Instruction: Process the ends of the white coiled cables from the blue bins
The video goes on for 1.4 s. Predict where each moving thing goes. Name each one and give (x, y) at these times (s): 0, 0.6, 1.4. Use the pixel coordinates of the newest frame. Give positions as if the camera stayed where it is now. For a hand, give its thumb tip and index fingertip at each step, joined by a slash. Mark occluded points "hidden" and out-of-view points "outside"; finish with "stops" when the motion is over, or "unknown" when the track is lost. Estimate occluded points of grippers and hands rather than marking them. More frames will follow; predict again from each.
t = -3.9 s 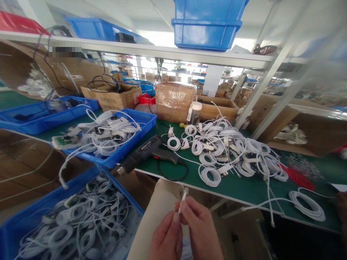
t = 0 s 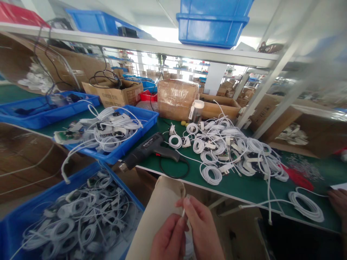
right hand: (184, 198)/(178, 211) (186, 194)/(180, 207) (186, 201)/(184, 214)

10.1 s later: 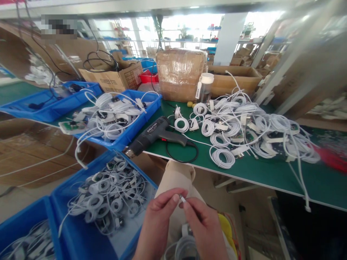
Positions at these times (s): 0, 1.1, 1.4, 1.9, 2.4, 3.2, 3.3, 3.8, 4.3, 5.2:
white coiled cable: (185, 244) (187, 244) (187, 245) (187, 245) (187, 244) (189, 244) (189, 243) (190, 243) (189, 243) (194, 244)
left hand: (179, 195)/(181, 192) (180, 196)/(183, 193) (180, 196)/(182, 192) (180, 197)/(184, 194) (181, 195)/(183, 192) (183, 195)/(187, 192) (183, 195)/(187, 192) (183, 199)/(186, 196) (186, 194)/(189, 192) (188, 195)/(191, 194)
right hand: (184, 203)/(179, 212) (186, 201)/(181, 215) (184, 200)/(183, 213) (185, 199)/(183, 212) (187, 199)/(183, 206) (187, 197)/(184, 208) (186, 198)/(183, 208) (187, 200)/(185, 210) (186, 195)/(187, 208) (193, 203)/(190, 215)

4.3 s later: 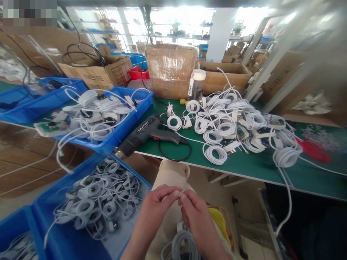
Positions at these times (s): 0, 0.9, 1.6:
right hand: (180, 194)/(181, 206) (187, 202)/(183, 214) (185, 201)/(183, 213)

